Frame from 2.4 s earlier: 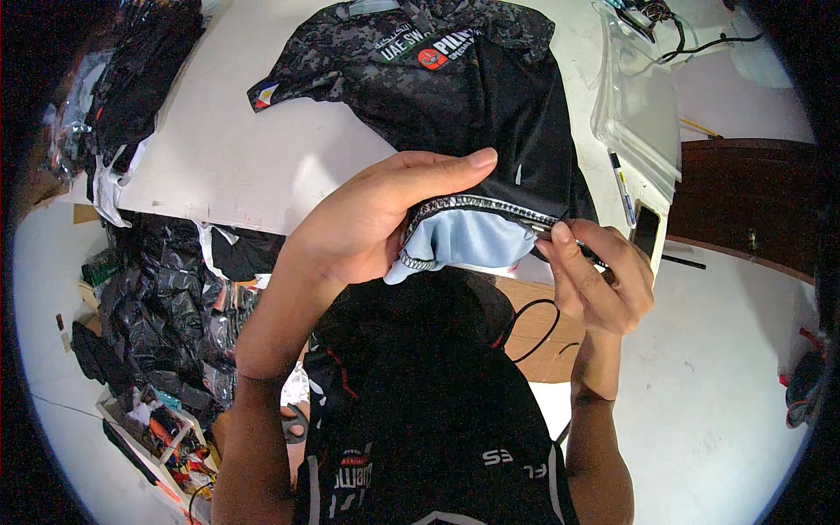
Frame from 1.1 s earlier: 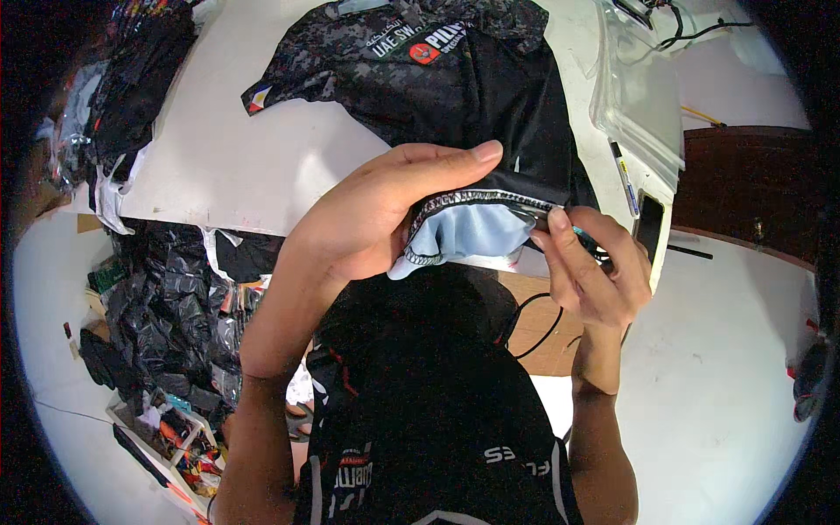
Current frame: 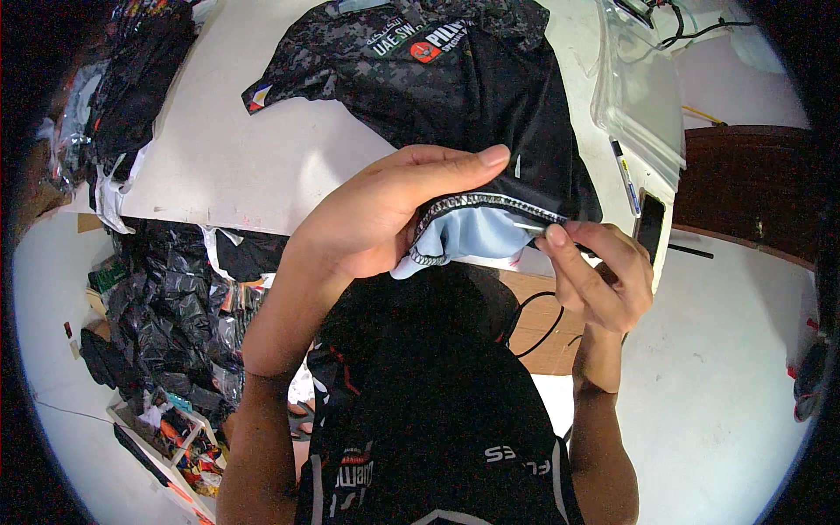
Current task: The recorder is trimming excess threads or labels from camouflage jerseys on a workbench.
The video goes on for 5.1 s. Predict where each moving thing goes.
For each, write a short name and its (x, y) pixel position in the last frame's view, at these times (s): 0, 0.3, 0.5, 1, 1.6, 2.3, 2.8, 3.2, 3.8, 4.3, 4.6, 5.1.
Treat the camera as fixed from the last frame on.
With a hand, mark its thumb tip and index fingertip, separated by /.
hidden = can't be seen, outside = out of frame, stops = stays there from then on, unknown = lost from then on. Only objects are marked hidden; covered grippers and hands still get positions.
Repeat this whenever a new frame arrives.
black camouflage jersey: (463, 110) (463, 107) (459, 106) (448, 104) (430, 93) (413, 81) (415, 62) hidden (364, 27) (414, 63) (414, 63) (414, 81)
blue-handled thread snips: (567, 241) (629, 221) (571, 217) (581, 207) (628, 167) (623, 167) (660, 124) hidden (633, 99) (478, 97) (488, 104) (501, 119)
left hand: (486, 148)/(505, 180) (466, 143)/(486, 161) (425, 123)/(458, 153) (354, 111)/(385, 137) (322, 172)/(289, 151) (225, 119)/(212, 127) (199, 58)/(195, 54) unknown
right hand: (550, 238)/(550, 229) (611, 221)/(636, 192) (539, 210)/(544, 170) (541, 217)/(537, 177) (596, 171)/(611, 118) (611, 170)/(618, 143) (655, 96)/(651, 83) unknown

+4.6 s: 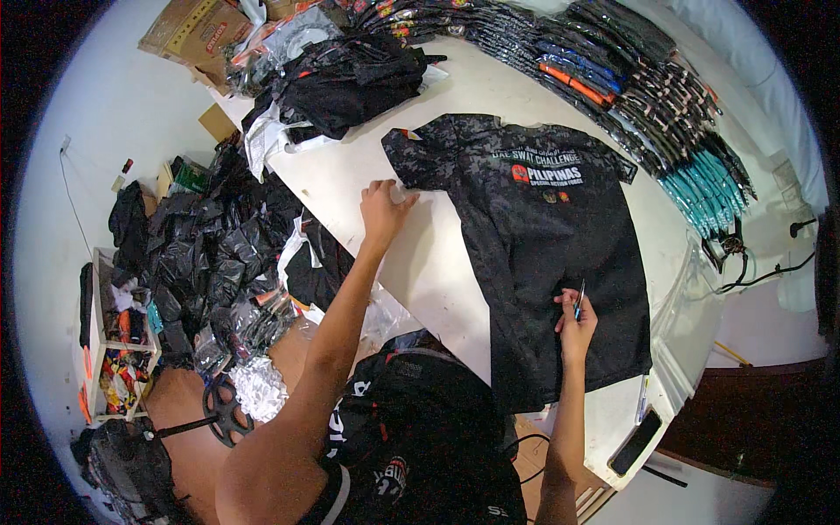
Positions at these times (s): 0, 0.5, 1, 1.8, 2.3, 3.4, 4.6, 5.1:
black camouflage jersey: (549, 247) (543, 259) (561, 277) (566, 280) (564, 285) (563, 288) (561, 300) (554, 306)
blue-handled thread snips: (579, 303) (583, 319) (531, 338) (555, 350) (566, 358) (573, 338) (531, 353) (524, 340)
left hand: (414, 196)/(399, 185) (443, 229)/(435, 222) (509, 318)/(491, 311) (504, 295)/(498, 301) (501, 297)/(493, 313) (516, 334)/(527, 325) (516, 297)/(521, 296) (519, 300)/(527, 297)
right hand: (569, 294)/(565, 292) (563, 309)/(565, 306) (507, 330)/(510, 325) (536, 346)/(534, 337) (551, 348)/(545, 341) (553, 322)/(558, 317) (513, 357)/(532, 333) (513, 344)/(527, 326)

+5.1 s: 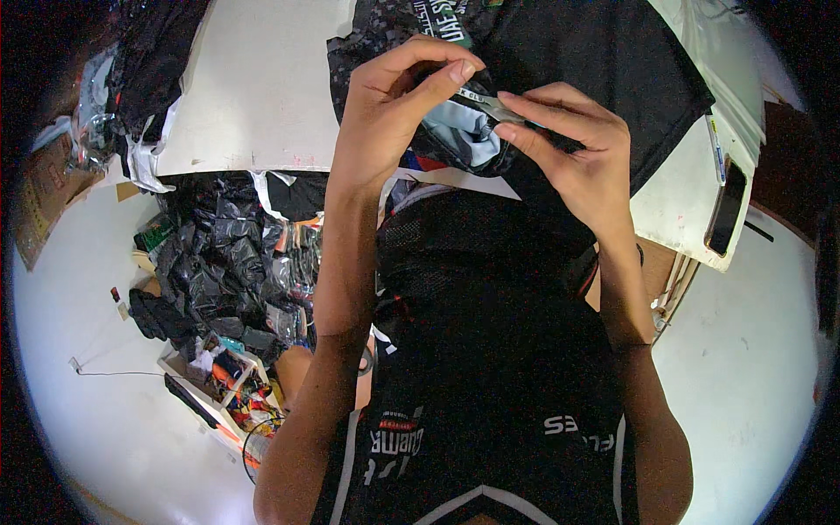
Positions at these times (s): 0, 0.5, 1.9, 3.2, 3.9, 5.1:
black camouflage jersey: (541, 52) (542, 56) (556, 41) (546, 35) (551, 30) (558, 35)
blue-handled thread snips: (517, 121) (561, 110) (657, 155) (631, 126) (628, 111) (604, 131)
left hand: (465, 70)/(475, 58) (452, 61)/(466, 48) (464, 65)/(477, 84) (519, 119)/(530, 98) (514, 94)/(518, 86) (517, 108)/(538, 96)
right hand: (506, 135)/(508, 99) (513, 113)/(508, 97) (567, 138)/(579, 109) (578, 100)/(584, 98) (613, 101)/(593, 79) (582, 142)/(589, 110)

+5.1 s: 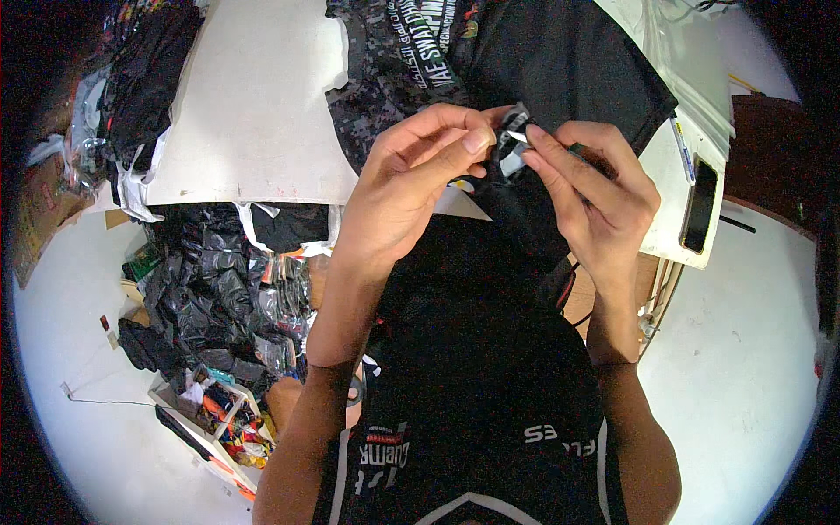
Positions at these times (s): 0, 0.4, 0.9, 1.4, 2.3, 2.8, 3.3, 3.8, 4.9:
blue-handled thread snips: (558, 147) (556, 131) (549, 130) (556, 133) (510, 156) (547, 144) (567, 154) stops
left hand: (475, 136)/(494, 122) (430, 139)/(452, 145) (454, 165)/(452, 153) (256, 162)/(247, 158) (359, 101)/(392, 113) (333, 96)/(345, 128) (379, 156)/(342, 170) (388, 177)/(341, 194) (409, 172)/(418, 176)
right hand: (538, 160)/(542, 129) (512, 142)/(504, 125) (501, 139)/(499, 132) (506, 137)/(506, 131) (467, 182)/(463, 160) (499, 149)/(492, 146) (522, 165)/(506, 150) (528, 154)/(518, 143) (536, 176)/(530, 167)

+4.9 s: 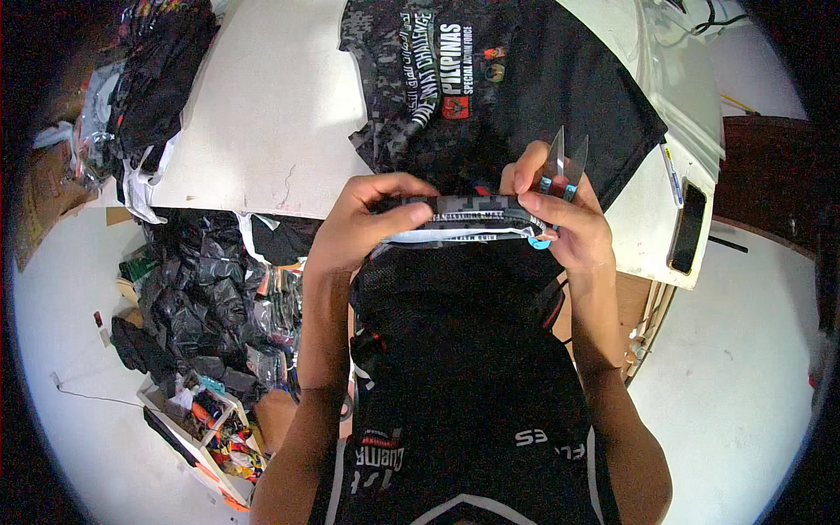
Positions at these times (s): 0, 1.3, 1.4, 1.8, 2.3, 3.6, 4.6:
black camouflage jersey: (505, 102) (510, 114) (508, 114) (509, 112) (509, 112) (496, 118) (485, 117)
blue-handled thread snips: (554, 184) (561, 183) (564, 188) (571, 198) (548, 218) (568, 215) (579, 209)
left hand: (411, 190)/(420, 195) (364, 182)/(403, 176) (370, 190)/(410, 183) (368, 167)/(414, 162) (350, 155)/(400, 149) (399, 147)/(444, 155) (434, 128)/(467, 139)
right hand: (528, 198)/(523, 190) (511, 191)/(509, 178) (515, 190)/(512, 179) (568, 173)/(544, 158) (521, 237)/(538, 171) (540, 222)/(546, 195) (546, 217)/(549, 188)

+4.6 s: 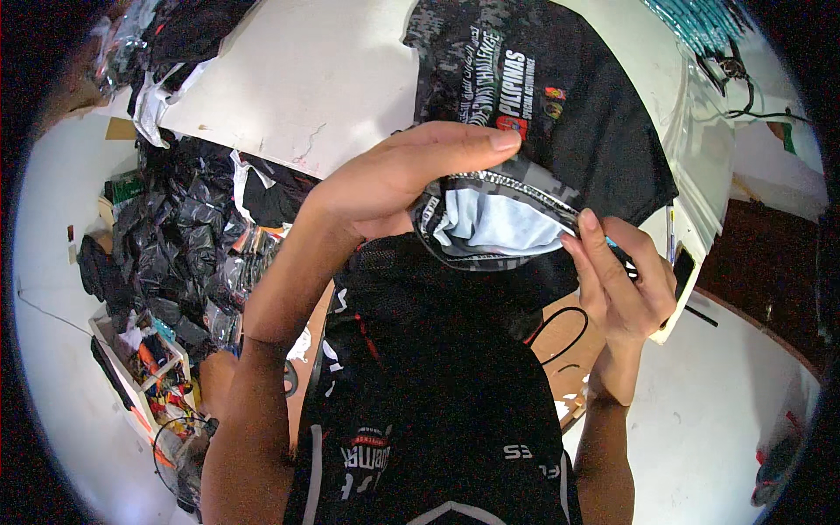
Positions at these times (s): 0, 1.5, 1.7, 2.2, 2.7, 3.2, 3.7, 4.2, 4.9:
black camouflage jersey: (545, 134) (542, 128) (568, 127) (592, 125) (584, 121) (573, 115) stops
blue-handled thread snips: (601, 240) (602, 225) (607, 244) (613, 251) (610, 220) (627, 210) (609, 246) stops
left hand: (500, 127)/(517, 149) (536, 141)/(535, 147) (517, 143)/(527, 152) (514, 127)/(527, 146) (538, 173)/(532, 172) (494, 154)/(516, 144) (502, 126)/(519, 119) (504, 139)/(515, 136) (526, 139)/(540, 137)
right hand: (566, 240)/(583, 213) (572, 225)/(582, 195) (580, 234)/(583, 205) (574, 245)/(603, 202) (574, 216)/(580, 215) (587, 204)/(591, 192) (584, 250)/(616, 208) (576, 256)/(607, 221) (585, 244)/(619, 221)

